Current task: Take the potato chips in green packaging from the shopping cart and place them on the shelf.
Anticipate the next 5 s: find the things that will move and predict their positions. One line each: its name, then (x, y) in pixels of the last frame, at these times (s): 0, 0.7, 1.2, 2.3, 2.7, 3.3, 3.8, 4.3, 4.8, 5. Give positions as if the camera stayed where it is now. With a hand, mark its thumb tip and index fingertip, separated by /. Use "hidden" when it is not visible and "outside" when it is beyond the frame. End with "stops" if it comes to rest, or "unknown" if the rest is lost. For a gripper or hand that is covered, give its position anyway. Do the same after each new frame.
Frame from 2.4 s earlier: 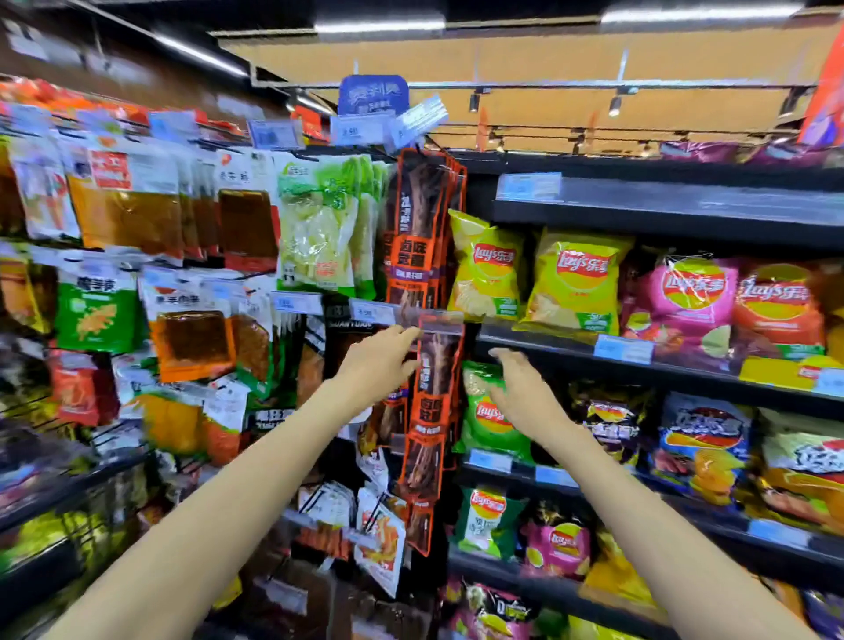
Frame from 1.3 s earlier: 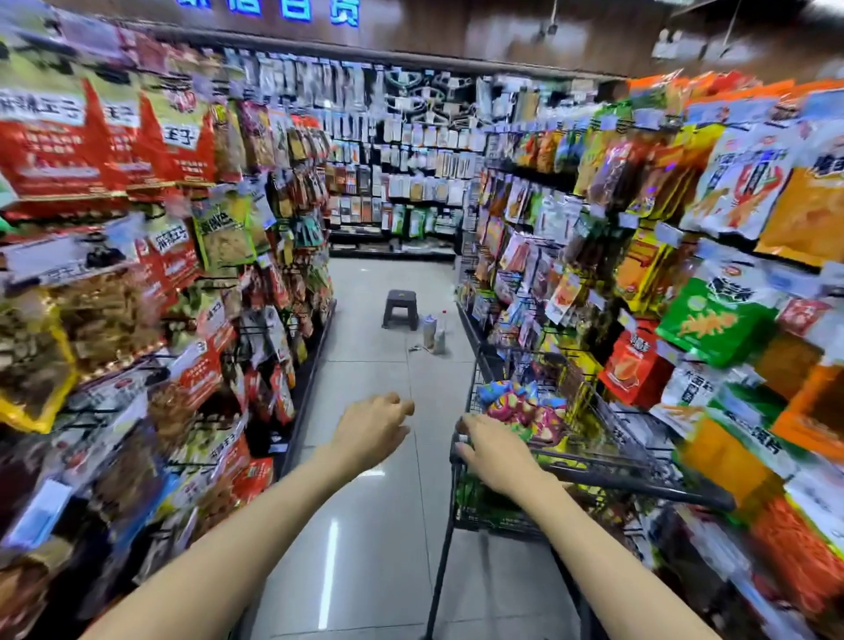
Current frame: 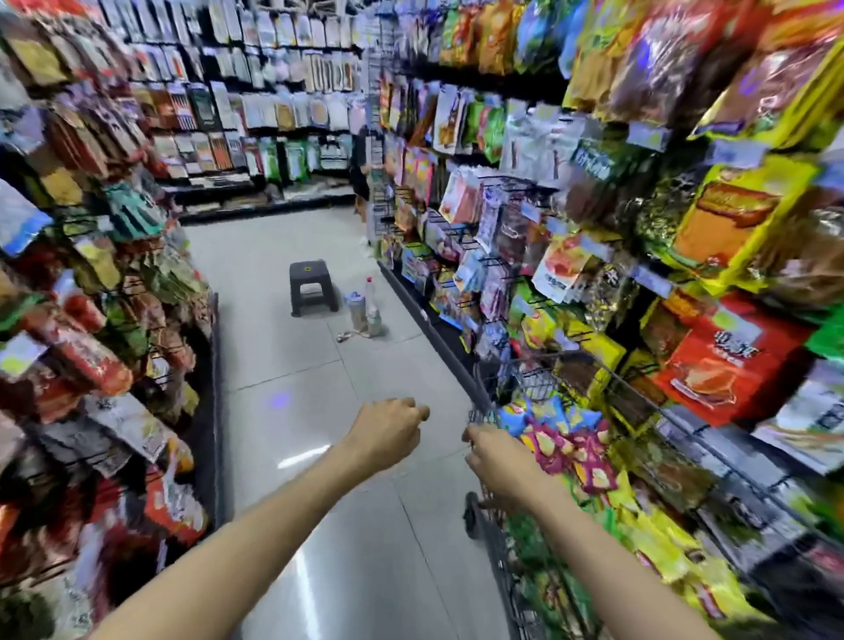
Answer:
green Lay's chip bag: hidden (575, 531) (575, 531) (579, 533) (567, 519) (568, 498) (573, 496) (570, 493) (580, 490) (580, 488)
green Lay's chip bag: hidden (565, 585) (565, 585) (564, 579) (564, 577) (561, 581) (573, 574) (591, 567) (577, 568) (586, 558)
left hand: (412, 424)/(420, 415) (562, 368)/(563, 370) (584, 402)/(597, 407) (563, 522)/(576, 506) (558, 501)/(569, 495) (562, 489)/(567, 481) (563, 489)/(570, 475) (559, 490)/(567, 478) (582, 488)/(577, 479) (579, 487)/(579, 473)
right hand: (471, 452)/(469, 437) (606, 409)/(613, 405) (626, 460)/(636, 461) (581, 548)/(596, 571) (589, 568)/(588, 578) (577, 584)/(606, 622) (608, 577)/(631, 568) (622, 549)/(681, 611) (568, 549)/(623, 592) (574, 538)/(626, 574)

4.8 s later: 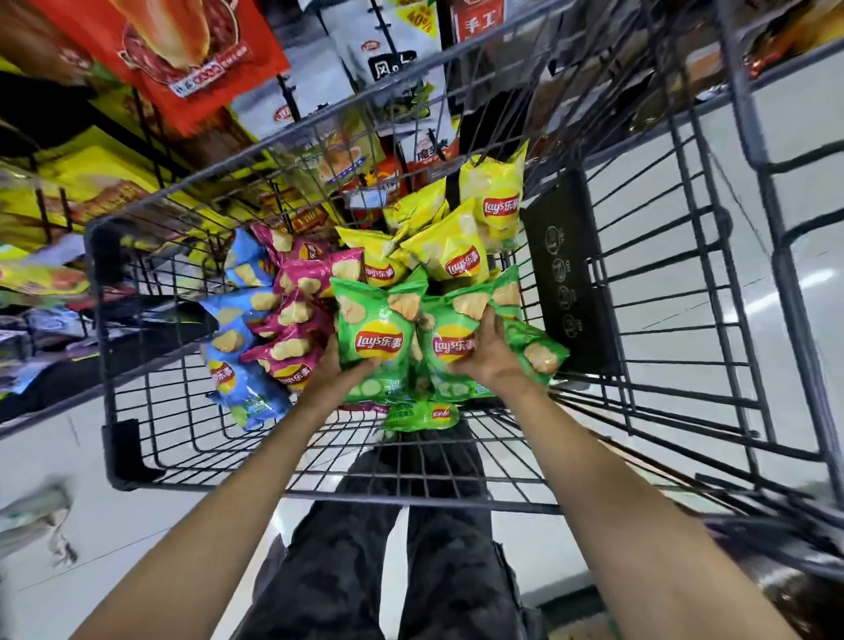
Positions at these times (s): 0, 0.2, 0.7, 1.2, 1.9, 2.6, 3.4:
green Lay's chip bag: (377, 338) (371, 338) (318, 309) hidden hidden hidden hidden
green Lay's chip bag: (456, 344) (450, 341) (499, 405) hidden hidden hidden hidden
left hand: (385, 357)/(357, 330) (379, 354)/(349, 326) (345, 320)/(324, 252) unknown
right hand: (448, 369)/(490, 307) (439, 364)/(480, 305) (477, 370)/(600, 306) unknown

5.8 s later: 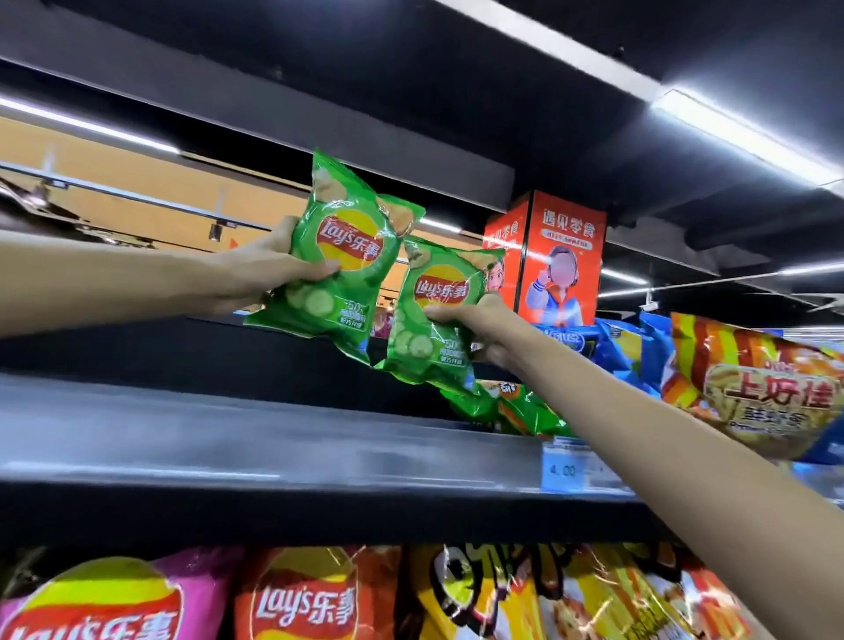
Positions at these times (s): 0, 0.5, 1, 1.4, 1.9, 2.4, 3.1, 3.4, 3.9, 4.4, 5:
green Lay's chip bag: hidden hidden (357, 297) (405, 335) (436, 355) (442, 360) (475, 369) (475, 369) (475, 369) hidden hidden
green Lay's chip bag: (438, 311) (382, 338) (439, 366) (480, 374) (509, 378) (510, 377) (534, 385) (546, 367) (546, 367) hidden hidden
right hand: (419, 313)/(449, 313) (369, 334)/(376, 334) (426, 364)/(436, 355) (462, 373)/(483, 361) (499, 379)/(507, 371) (502, 378)/(527, 364) (482, 324)/(484, 302) (451, 350)/(450, 325) (389, 473)/(364, 416) unknown

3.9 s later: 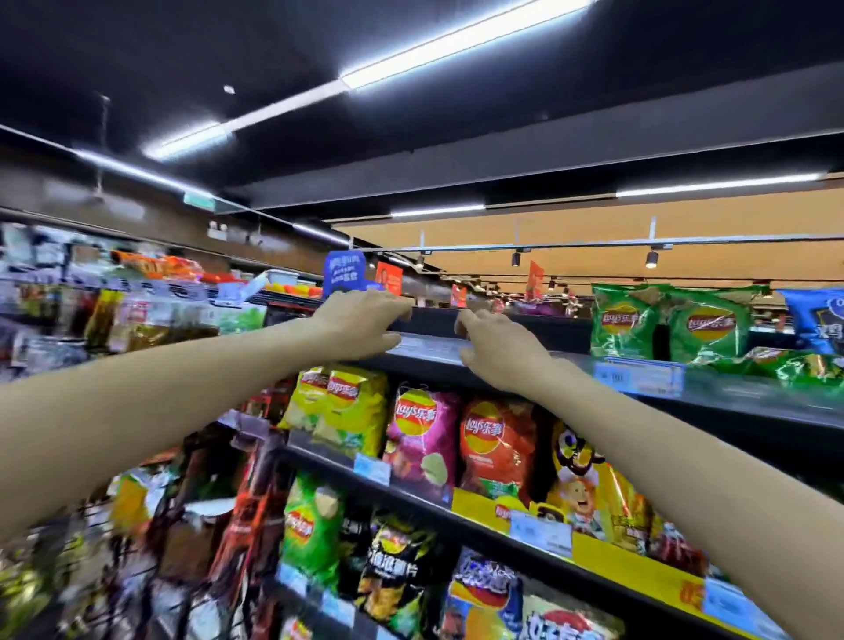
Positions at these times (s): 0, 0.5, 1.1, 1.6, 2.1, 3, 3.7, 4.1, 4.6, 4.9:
left hand: (401, 333)/(406, 315) outside outside outside outside outside outside outside outside outside
right hand: (463, 345)/(461, 329) (48, 408)/(79, 363) outside outside outside outside outside outside outside outside

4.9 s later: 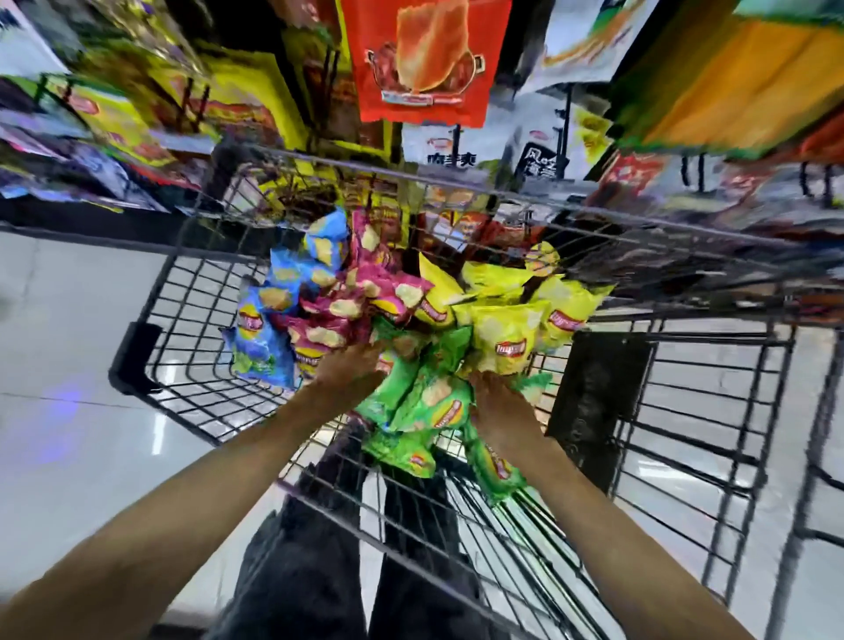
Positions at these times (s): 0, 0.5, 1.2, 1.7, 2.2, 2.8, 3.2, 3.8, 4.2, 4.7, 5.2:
green Lay's chip bag: (389, 381) (390, 370) (401, 383) (412, 379) (423, 396) (522, 361) outside hidden hidden hidden hidden
green Lay's chip bag: (433, 402) (433, 402) (444, 414) (526, 373) (530, 415) (647, 513) outside hidden hidden hidden hidden
left hand: (386, 365)/(385, 335) (384, 378)/(361, 357) (412, 353)/(391, 350) (403, 388)/(403, 355) (397, 408)/(417, 354) (487, 382)/(501, 299) outside unknown
right hand: (479, 422)/(481, 380) (458, 406)/(450, 370) (462, 429)/(470, 368) (526, 385)/(556, 359) (524, 412)/(548, 414) (632, 519)/(682, 510) outside unknown

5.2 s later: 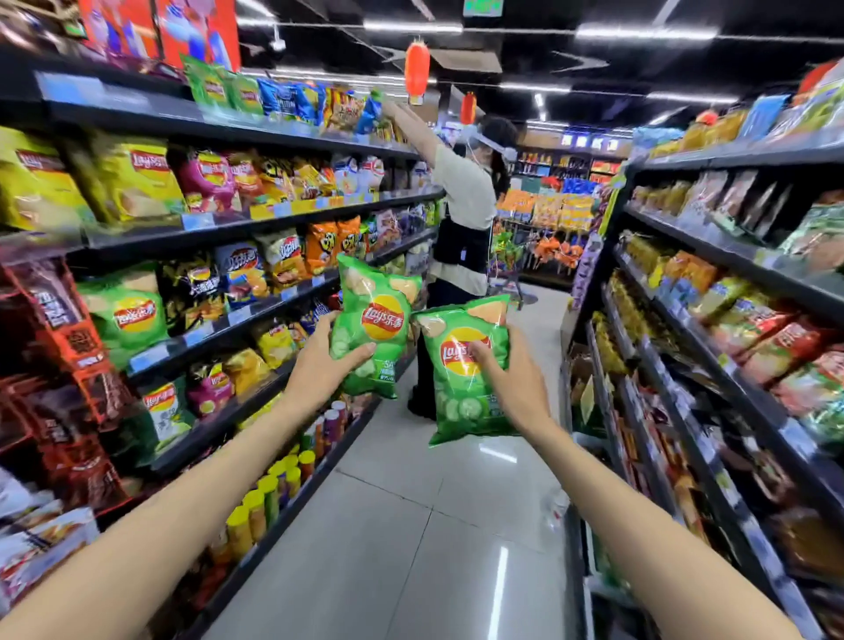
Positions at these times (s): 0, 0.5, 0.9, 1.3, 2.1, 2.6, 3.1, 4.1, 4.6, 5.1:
green Lay's chip bag: (374, 325) (361, 215) (331, 163) (307, 95) (258, 95) (232, 94) (229, 98) (243, 98) (280, 101) (280, 101)
green Lay's chip bag: (468, 367) (429, 246) (384, 194) (352, 131) (292, 71) (259, 96) (258, 105) (275, 105) (318, 107) (318, 107)
left hand: (378, 344)/(349, 313) (371, 223)/(343, 204) (341, 173)/(312, 153) (313, 108)/(287, 79) unknown
right hand: (470, 336)/(491, 323) (433, 219)/(445, 211) (392, 169)/(399, 166) (362, 113)/(370, 108) (295, 56)/(300, 45) (256, 76)/(268, 71) (257, 92)/(259, 90) (262, 88)/(261, 74) (280, 105)/(277, 99) (290, 140)/(283, 128)

